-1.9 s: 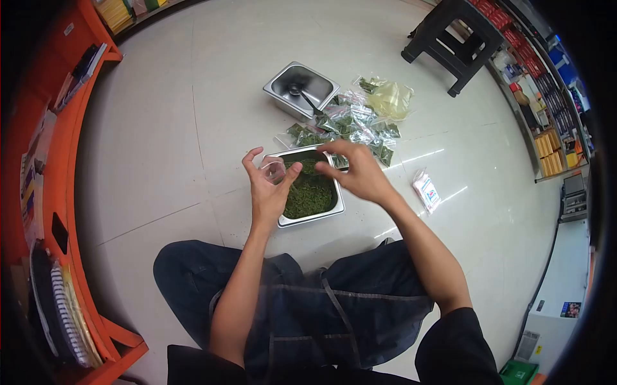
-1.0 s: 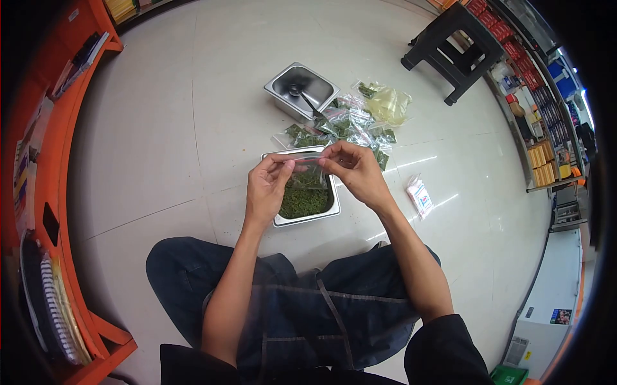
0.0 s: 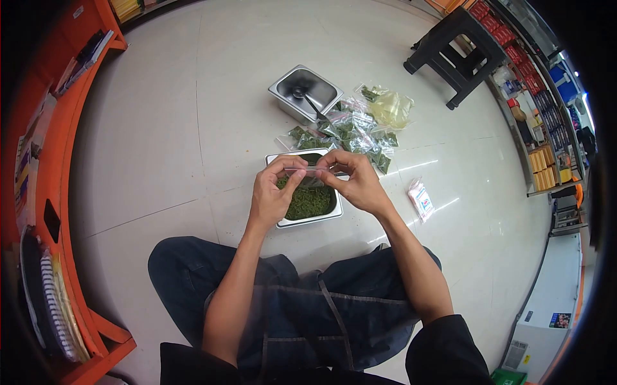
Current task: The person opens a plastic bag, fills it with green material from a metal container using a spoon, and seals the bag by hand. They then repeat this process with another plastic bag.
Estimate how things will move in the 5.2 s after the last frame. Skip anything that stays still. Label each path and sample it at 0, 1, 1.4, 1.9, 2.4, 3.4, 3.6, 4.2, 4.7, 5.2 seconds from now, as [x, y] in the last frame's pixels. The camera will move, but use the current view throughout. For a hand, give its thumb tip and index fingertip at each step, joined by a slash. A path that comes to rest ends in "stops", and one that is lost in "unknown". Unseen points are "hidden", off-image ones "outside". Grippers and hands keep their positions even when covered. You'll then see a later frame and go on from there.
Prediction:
small clear zip bag: [307, 176] [314, 177] [311, 175] [308, 178] [352, 137] hidden hidden hidden hidden hidden
left hand: [305, 173]/[305, 168] [302, 174]/[305, 168] [300, 171]/[305, 169] [305, 178]/[304, 171] [308, 169]/[287, 139] [287, 158]/[284, 148] [286, 157]/[288, 152] stops
right hand: [319, 172]/[320, 171] [319, 174]/[322, 169] [325, 169]/[327, 167] [324, 173]/[326, 173] [376, 135]/[376, 131] [409, 184]/[412, 175] [413, 187]/[418, 181] [418, 182]/[422, 177] stops

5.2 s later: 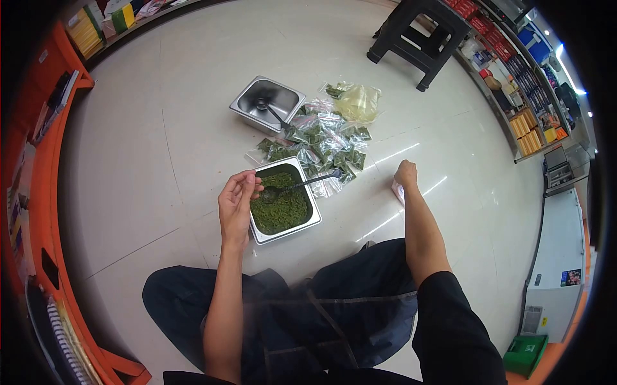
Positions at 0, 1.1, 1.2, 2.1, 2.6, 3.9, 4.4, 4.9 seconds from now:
small clear zip bag: hidden [375, 156] [341, 163] [272, 194] [260, 188] [269, 187] [268, 187] [273, 185]
right hand: [400, 173]/[400, 170] [378, 136]/[380, 144] [343, 145]/[353, 150] [274, 203]/[268, 187] [277, 199]/[271, 184] [285, 192]/[292, 188] [281, 186]/[288, 185] [284, 179]/[286, 174]

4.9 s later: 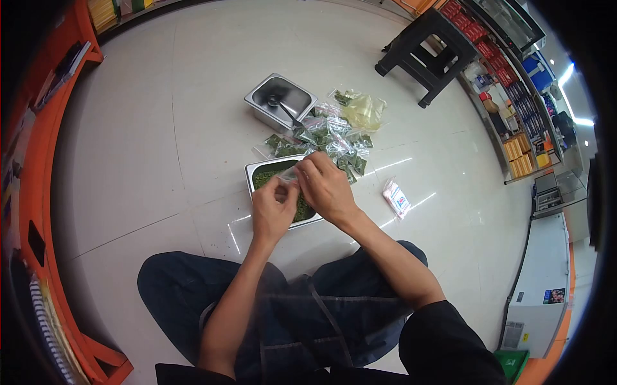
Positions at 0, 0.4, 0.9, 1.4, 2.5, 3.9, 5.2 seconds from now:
small clear zip bag: [288, 176] [279, 175] [284, 182] [303, 186] [284, 191] [247, 192] [252, 195]
long black spoon: [332, 178] [332, 178] [332, 178] hidden hidden [307, 177] [302, 202]
left hand: [294, 182]/[291, 187] [279, 181]/[270, 170] [279, 181]/[279, 178] [306, 196]/[304, 170] [283, 193]/[281, 179] [269, 183]/[258, 190] [273, 178]/[268, 186]
right hand: [301, 171]/[304, 167] [299, 189]/[293, 179] [302, 199]/[288, 188] [304, 187]/[303, 184] [295, 195]/[291, 184] [326, 178]/[313, 172] [316, 204]/[309, 199]

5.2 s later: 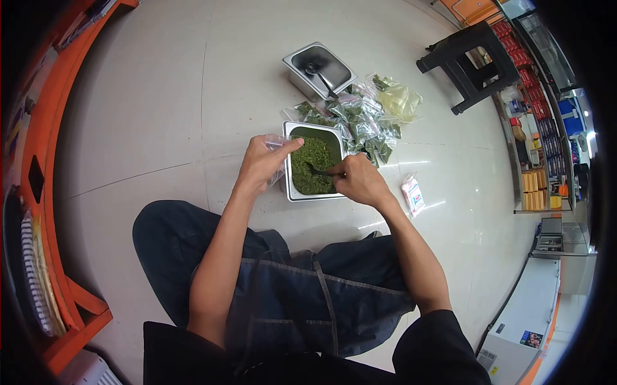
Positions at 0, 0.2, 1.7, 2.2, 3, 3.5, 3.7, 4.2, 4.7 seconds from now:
small clear zip bag: [275, 156] [273, 155] [272, 152] [293, 149] [308, 160] [309, 154] [304, 150] [301, 146] [293, 141]
long black spoon: [328, 173] [325, 170] [334, 158] [353, 144] [344, 153] [328, 148] [322, 146] [328, 140] [334, 157]
left hand: [302, 142]/[293, 150] [301, 141]/[292, 148] [296, 142]/[282, 146] [299, 151]/[290, 144] [303, 168]/[306, 145] [313, 167]/[308, 144] [319, 161]/[308, 139] [318, 152]/[301, 132] [313, 136]/[289, 122]
right hand: [340, 180]/[333, 173] [338, 175]/[331, 172] [347, 161]/[343, 160] [362, 147]/[357, 146] [352, 155]/[349, 153] [341, 158]/[336, 151] [344, 151]/[335, 146] [352, 146]/[345, 140] [343, 156]/[342, 155]

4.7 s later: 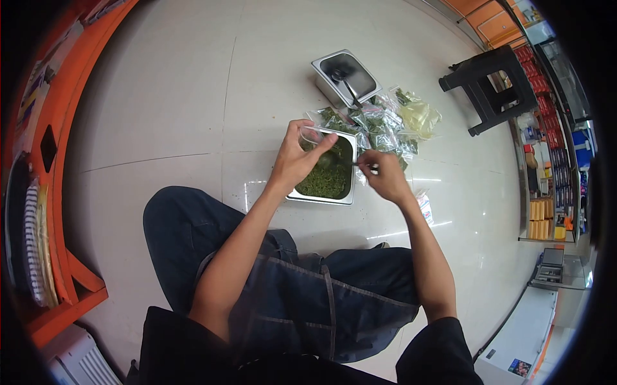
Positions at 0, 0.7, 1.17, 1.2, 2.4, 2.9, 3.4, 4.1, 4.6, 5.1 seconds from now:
small clear zip bag: [316, 144] [341, 152] [356, 146] [356, 145] [346, 151] [346, 157] [348, 162] [353, 163] [353, 163] [344, 163]
left hand: [337, 142]/[313, 125] [338, 149]/[337, 137] [342, 159]/[341, 144] [342, 159]/[341, 144] [335, 143]/[334, 142] [339, 147]/[336, 145] [343, 155]/[340, 151] [346, 159]/[343, 154] [345, 159]/[344, 156] [350, 159]/[349, 155]
right hand: [362, 165]/[361, 164] [358, 146]/[357, 148] [376, 137]/[372, 139] [377, 136]/[373, 138] [364, 150]/[367, 148] [358, 155]/[361, 152] [356, 160]/[358, 156] [353, 162]/[357, 158] [354, 162]/[356, 157] [358, 165]/[358, 164]

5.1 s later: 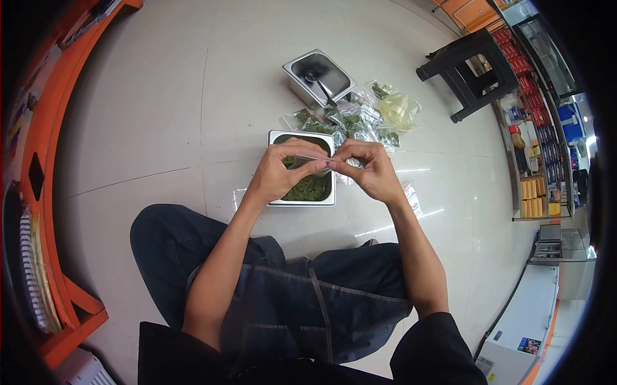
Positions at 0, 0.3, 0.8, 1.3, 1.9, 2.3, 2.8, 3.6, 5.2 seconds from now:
left hand: [323, 160]/[323, 156] [317, 159]/[319, 156] [314, 159]/[317, 153] [313, 155]/[316, 150] [314, 152]/[313, 150] [319, 159]/[310, 134] [283, 127]/[272, 114] [275, 124]/[273, 116] [279, 126]/[278, 118]
right hand: [332, 165]/[333, 164] [328, 161]/[327, 158] [324, 160]/[325, 158] [330, 155]/[331, 153] [328, 156]/[330, 156] [331, 155]/[334, 156] [415, 167]/[417, 165] [410, 182]/[415, 181] [408, 183]/[406, 182]

